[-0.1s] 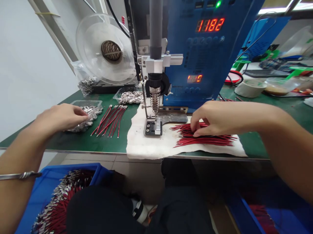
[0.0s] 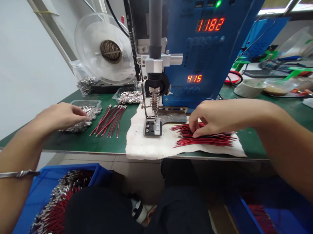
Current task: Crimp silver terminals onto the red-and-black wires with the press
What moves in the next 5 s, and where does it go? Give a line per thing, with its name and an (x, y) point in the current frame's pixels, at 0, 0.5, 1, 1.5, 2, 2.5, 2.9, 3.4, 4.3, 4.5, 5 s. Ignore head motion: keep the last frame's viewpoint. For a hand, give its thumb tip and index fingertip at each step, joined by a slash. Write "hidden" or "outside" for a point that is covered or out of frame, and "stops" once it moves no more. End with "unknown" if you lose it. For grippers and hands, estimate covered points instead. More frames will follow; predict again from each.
red-and-black wire: hidden hidden (195, 123) (175, 117) (172, 118) stops
silver terminal: hidden hidden (107, 106) (141, 109) (148, 116) (150, 117) (150, 117) (153, 118) stops
left hand: (92, 119)/(84, 119) (93, 118)/(86, 120) (107, 107)/(104, 104) (142, 108)/(142, 106) (149, 113)/(147, 113) (148, 112)/(145, 114) (151, 111)/(148, 114) (154, 115)/(151, 118) stops
right hand: (195, 132)/(196, 134) (188, 126)/(187, 129) (186, 122)/(185, 126) (169, 118)/(172, 121) (162, 118)/(165, 122) stops

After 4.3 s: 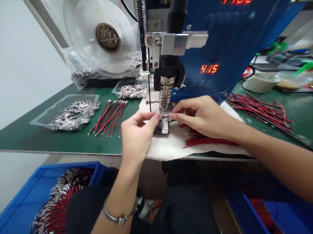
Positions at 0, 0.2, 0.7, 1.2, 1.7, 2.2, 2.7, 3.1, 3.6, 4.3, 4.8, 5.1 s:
left hand: (162, 113)/(158, 117) (162, 113)/(158, 116) (161, 114)/(158, 116) (160, 114)/(158, 116) (160, 114)/(158, 116) (160, 114)/(159, 116) (160, 114)/(157, 117) (160, 114)/(157, 116) (161, 112)/(157, 119) (161, 112)/(158, 119) (153, 107)/(151, 117) (152, 107)/(151, 116)
right hand: (171, 116)/(173, 121) (171, 116)/(173, 121) (170, 115)/(173, 121) (170, 115)/(172, 122) (169, 115)/(171, 122) (170, 115)/(171, 122) (170, 116)/(171, 122) (170, 116)/(170, 122) (171, 118)/(169, 121) stops

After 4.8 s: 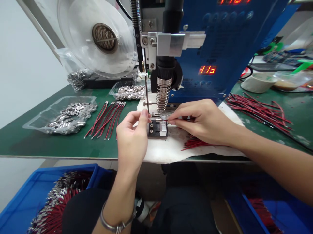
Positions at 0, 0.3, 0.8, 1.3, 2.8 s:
red-and-black wire: (181, 118) (181, 118) (181, 118) (181, 118) (192, 136)
silver terminal: (157, 119) (158, 119) (157, 118) (157, 118) (166, 139)
left hand: (151, 109)/(149, 119) (149, 109)/(149, 118) (149, 110)/(149, 119) (148, 109)/(150, 119) (203, 147)/(205, 157)
right hand: (171, 121)/(166, 124) (171, 120)/(166, 125) (172, 120)/(166, 124) (172, 121)/(166, 123) (183, 137)/(189, 146)

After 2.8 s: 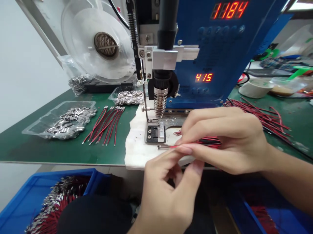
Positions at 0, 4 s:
left hand: (199, 156)/(202, 165) (110, 120)/(108, 115)
right hand: (179, 146)/(184, 156) (171, 124)/(171, 128)

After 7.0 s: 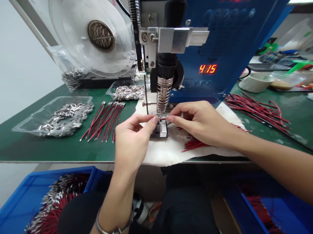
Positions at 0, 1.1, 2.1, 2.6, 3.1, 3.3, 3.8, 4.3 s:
left hand: (160, 118)/(155, 120) (158, 117)/(155, 119) (158, 118)/(156, 119) (158, 117)/(155, 120) (159, 117)/(158, 122) (160, 117)/(157, 122) (159, 116)/(156, 121) (149, 108)/(147, 124)
right hand: (167, 118)/(170, 125) (167, 118)/(169, 125) (167, 118)/(169, 125) (170, 120)/(168, 121) (172, 121)/(167, 125) stops

